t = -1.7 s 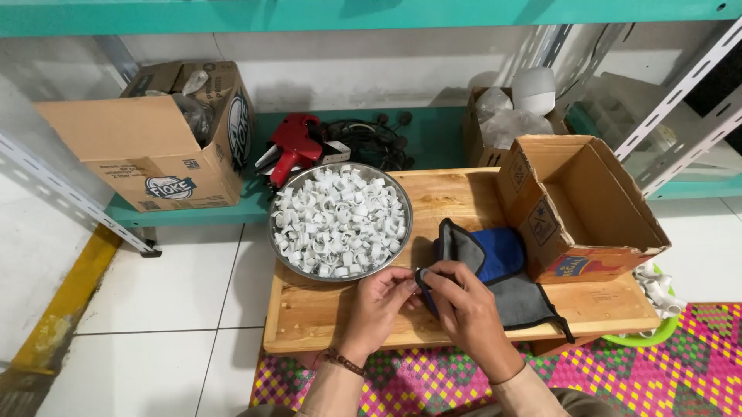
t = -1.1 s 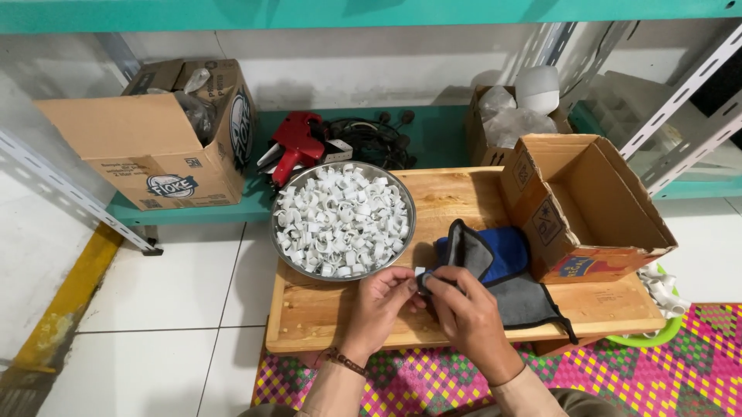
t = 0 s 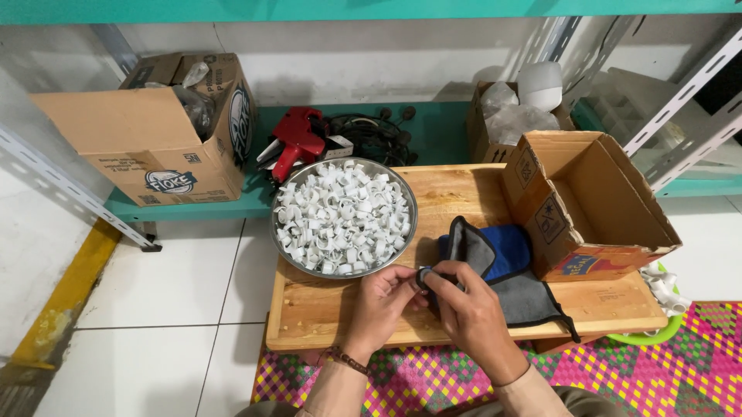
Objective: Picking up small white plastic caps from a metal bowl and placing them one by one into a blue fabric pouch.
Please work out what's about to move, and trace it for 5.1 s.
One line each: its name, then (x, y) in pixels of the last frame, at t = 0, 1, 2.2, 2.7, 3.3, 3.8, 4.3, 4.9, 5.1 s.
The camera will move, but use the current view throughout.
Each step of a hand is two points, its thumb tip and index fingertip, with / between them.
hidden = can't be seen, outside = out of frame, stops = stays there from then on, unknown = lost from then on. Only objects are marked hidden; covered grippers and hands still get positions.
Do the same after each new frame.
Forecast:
blue and gray cloth pouch: (496, 268) (498, 268) (501, 268) (506, 274) (504, 272) (507, 261) (510, 248) (505, 237) (504, 238)
small white plastic clip: (419, 276) (417, 271) (428, 270) (434, 270) (439, 277) (447, 269) (445, 253) (446, 246) (446, 246)
left hand: (418, 282)/(423, 278) (417, 281)/(418, 276) (429, 279)/(433, 270) (431, 283)/(434, 273) (434, 285)/(439, 272) (442, 278)/(449, 269) (441, 263)/(446, 251) (444, 257)/(448, 248) (443, 256)/(446, 245)
right hand: (439, 290)/(426, 279) (442, 300)/(428, 287) (451, 287)/(446, 268) (452, 299)/(452, 280) (455, 298)/(451, 280) (459, 290)/(459, 269) (460, 277)/(464, 258) (456, 268)/(458, 249) (456, 268)/(456, 253)

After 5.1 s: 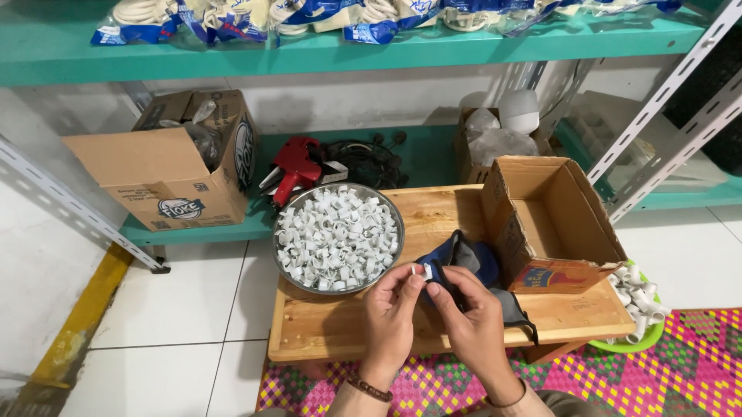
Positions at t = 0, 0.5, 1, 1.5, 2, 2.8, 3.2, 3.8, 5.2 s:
small white plastic clip: (422, 271) (425, 276) (421, 279) (420, 274) (423, 281) (429, 289) stops
left hand: (419, 280)/(423, 270) (421, 285)/(426, 273) (421, 286)/(417, 272) (417, 285)/(417, 271) (414, 285)/(422, 270) (421, 293)/(425, 282) (424, 293)/(427, 286) (428, 297)/(426, 284) (422, 296)/(428, 291)
right hand: (430, 291)/(431, 277) (433, 291)/(437, 276) (430, 295)/(435, 283) (432, 304)/(436, 287) (433, 304)/(432, 288) (436, 300)/(442, 284) (438, 301)/(444, 282) (437, 306)/(442, 283) (429, 318)/(428, 305)

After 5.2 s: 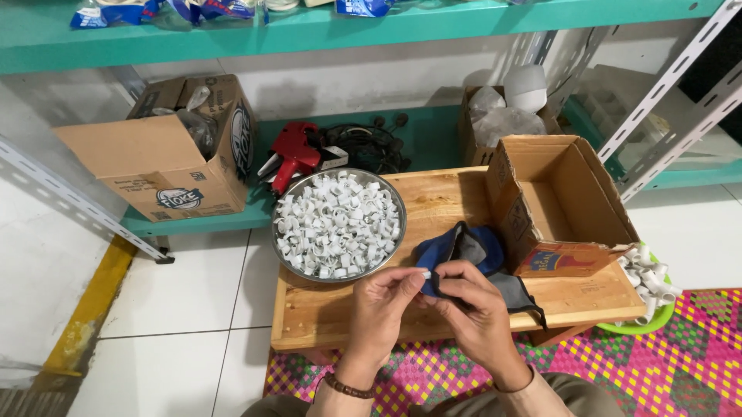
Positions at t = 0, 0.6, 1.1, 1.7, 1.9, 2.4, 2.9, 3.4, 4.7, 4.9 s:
blue and gray cloth pouch: (473, 256) (473, 254) (472, 256) (472, 256) (472, 254) (472, 254) (479, 250) (514, 280) (482, 261) (483, 261)
small white plastic clip: (425, 275) (423, 275) (417, 273) (420, 276) (422, 276) (425, 274) (454, 257) (549, 208) hidden hidden
left hand: (421, 280)/(427, 275) (419, 279)/(423, 271) (411, 277)/(420, 270) (414, 279)/(422, 272) (417, 281)/(423, 270) (428, 286)/(425, 269) (454, 269)/(450, 255) (544, 219)/(544, 207) (382, 230)/(369, 228) (385, 230)/(374, 227)
right hand: (428, 302)/(427, 289) (431, 300)/(427, 287) (424, 300)/(419, 285) (432, 304)/(426, 290) (435, 294)/(429, 282) (438, 284)/(434, 271) (466, 273)/(459, 261) (542, 252)/(540, 239) (428, 261)/(426, 256) (427, 264)/(422, 260)

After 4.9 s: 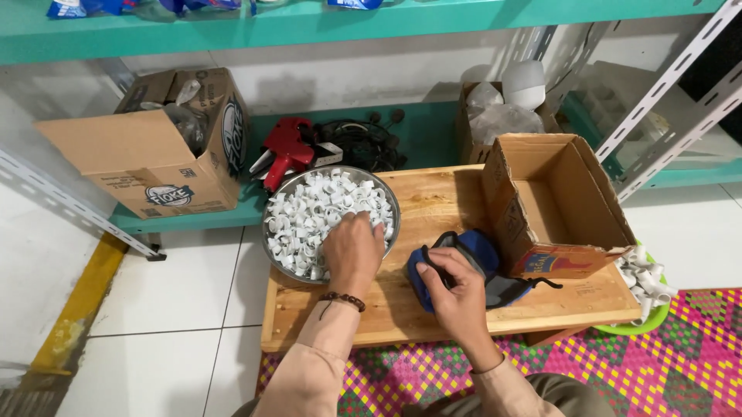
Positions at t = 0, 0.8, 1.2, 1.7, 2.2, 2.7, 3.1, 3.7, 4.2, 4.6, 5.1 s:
small white plastic clip: hidden (416, 273) (415, 284) (419, 289) (421, 288) (424, 289) (427, 288) (428, 283) (425, 283) (431, 289) (423, 292)
left hand: (380, 229)/(368, 226) (416, 288)/(415, 273) (410, 299)/(414, 279) (417, 300)/(417, 279) (420, 300)/(416, 278) (422, 301)/(418, 280) (426, 302)/(422, 279) (429, 300)/(424, 263) (427, 303)/(425, 279) (427, 310)/(430, 282) (425, 310)/(425, 287)
right hand: (420, 264)/(415, 260) (441, 289)/(438, 273) (436, 308)/(427, 292) (438, 309)/(433, 289) (440, 307)/(436, 289) (442, 307)/(440, 288) (444, 307)/(440, 286) (436, 312)/(442, 294) (448, 313)/(450, 296) (449, 317)/(443, 304) (447, 313)/(444, 298)

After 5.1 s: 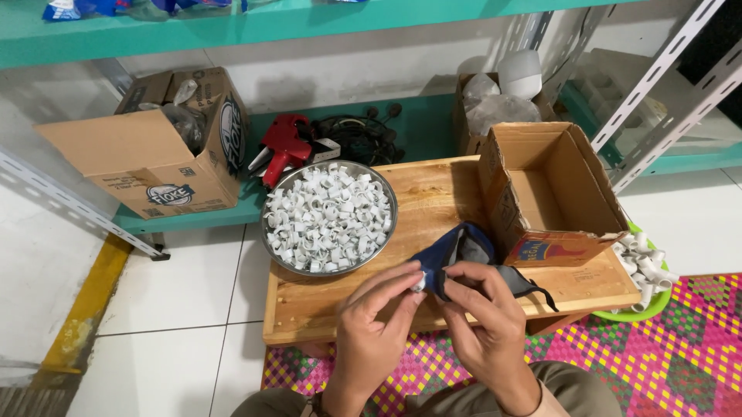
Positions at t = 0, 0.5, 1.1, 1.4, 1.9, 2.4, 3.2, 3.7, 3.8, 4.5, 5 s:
small white plastic clip: (419, 281) (408, 270) (413, 273) (418, 268) (415, 269) (413, 273) (421, 273) stops
left hand: (421, 299)/(420, 277) (407, 283)/(406, 264) (409, 284)/(408, 267) (418, 277)/(417, 262) (414, 280)/(413, 264) (412, 281)/(411, 266) (421, 285)/(418, 266) (419, 287)/(417, 271) (419, 289)/(417, 272) stops
right hand: (443, 302)/(440, 287) (434, 293)/(426, 275) (436, 289)/(425, 268) (441, 283)/(431, 260) (440, 283)/(431, 262) (439, 284)/(429, 267) (439, 283)/(438, 265) (436, 295)/(428, 278) (436, 297)/(428, 278) (435, 303)/(435, 285) (443, 304)/(437, 288)

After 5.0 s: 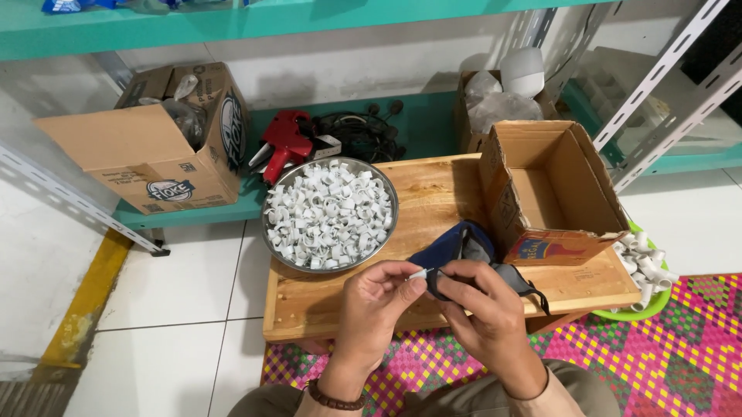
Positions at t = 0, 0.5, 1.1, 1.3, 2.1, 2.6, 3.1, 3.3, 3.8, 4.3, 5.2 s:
blue and gray cloth pouch: (466, 253) (465, 252) (463, 250) (463, 250) (461, 251) (462, 253) (460, 250) (463, 249) (490, 268) (517, 265) (480, 261)
small white plastic clip: (419, 273) (424, 274) (421, 272) (421, 275) (420, 276) (418, 279) (420, 284) (425, 279) (487, 227) hidden hidden
left hand: (423, 287)/(422, 272) (424, 286)/(426, 274) (421, 285)/(421, 273) (419, 286)/(421, 276) (418, 288)/(420, 278) (419, 290)/(421, 280) (423, 299)/(416, 281) (430, 295)/(422, 279) (487, 240)/(478, 227) (546, 208)/(538, 199) (358, 230)/(363, 225)
right hand: (443, 301)/(438, 284) (441, 302)/(434, 284) (437, 305)/(429, 284) (445, 308)/(432, 291) (440, 308)/(428, 291) (435, 311)/(441, 294) (433, 300)/(436, 278) (436, 295)/(442, 281) (510, 251)/(509, 241) (552, 226)/(554, 220) (436, 257)/(437, 254)

